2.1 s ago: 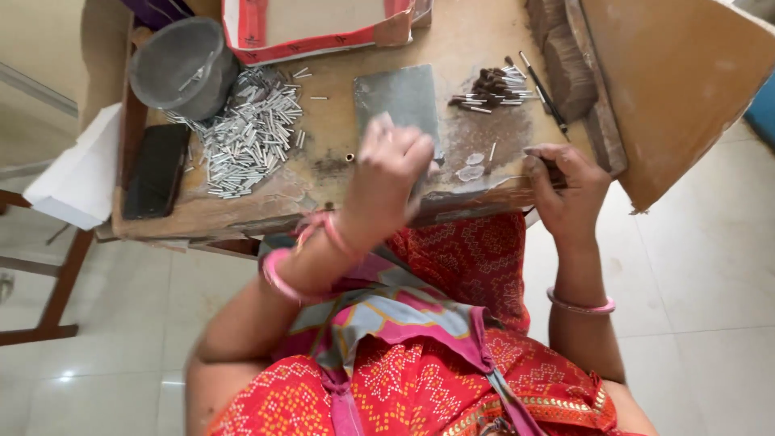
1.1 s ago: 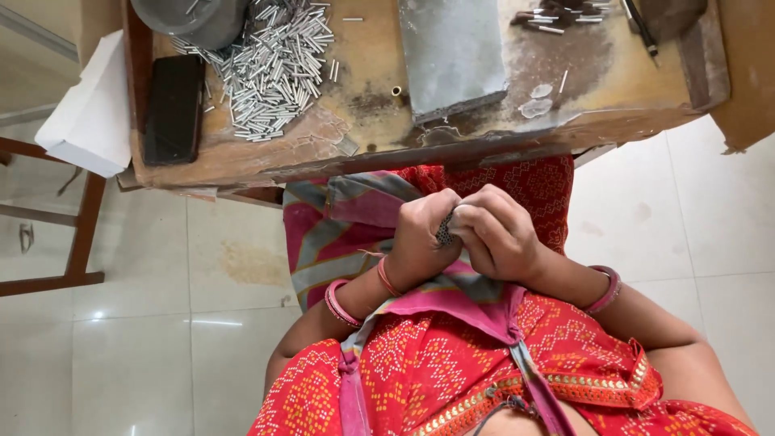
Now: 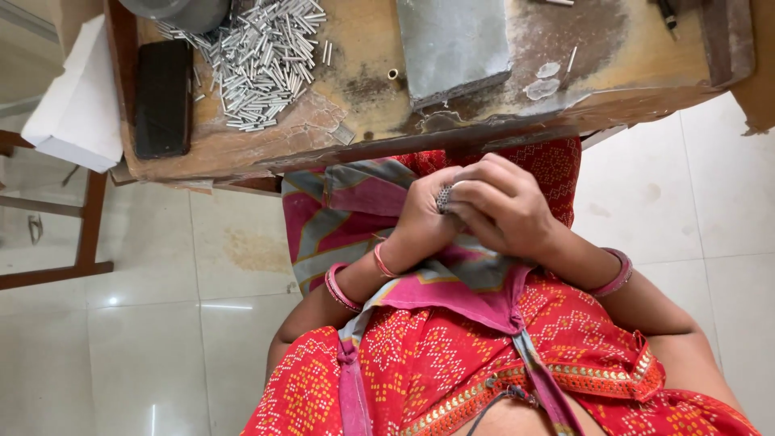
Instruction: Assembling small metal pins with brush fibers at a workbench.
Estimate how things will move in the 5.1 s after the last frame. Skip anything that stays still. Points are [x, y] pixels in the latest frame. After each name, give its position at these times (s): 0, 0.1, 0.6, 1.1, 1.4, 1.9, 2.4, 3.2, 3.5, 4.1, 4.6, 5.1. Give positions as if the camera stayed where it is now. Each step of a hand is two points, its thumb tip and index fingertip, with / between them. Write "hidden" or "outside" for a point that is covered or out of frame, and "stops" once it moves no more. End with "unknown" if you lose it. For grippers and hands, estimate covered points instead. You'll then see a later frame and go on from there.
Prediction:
bundle of small metal pins: [446, 199] [439, 165] outside outside outside outside outside outside outside outside outside outside
left hand: [475, 203]/[473, 194] [486, 182]/[459, 178] outside outside outside outside outside outside outside outside outside outside
right hand: [457, 199]/[462, 191] [504, 149]/[510, 145] [556, 117]/[557, 115] outside outside outside outside outside outside outside outside outside

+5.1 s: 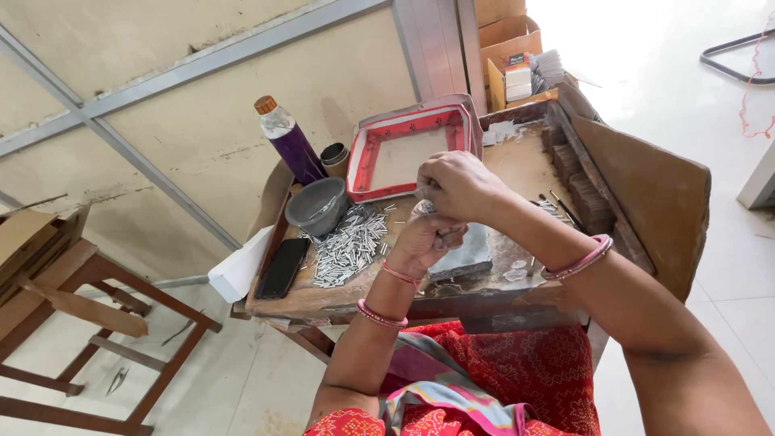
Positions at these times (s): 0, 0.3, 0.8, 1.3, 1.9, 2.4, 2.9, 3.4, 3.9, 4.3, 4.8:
right hand: [421, 191]/[430, 188] [427, 199]/[427, 194] [441, 196]/[436, 185] [438, 169]/[448, 170] [429, 186]/[438, 181] [430, 173]/[447, 177] [418, 175]/[436, 178] [423, 188]/[437, 183] [433, 165]/[447, 176] [429, 198]/[430, 190] [420, 178]/[434, 180]

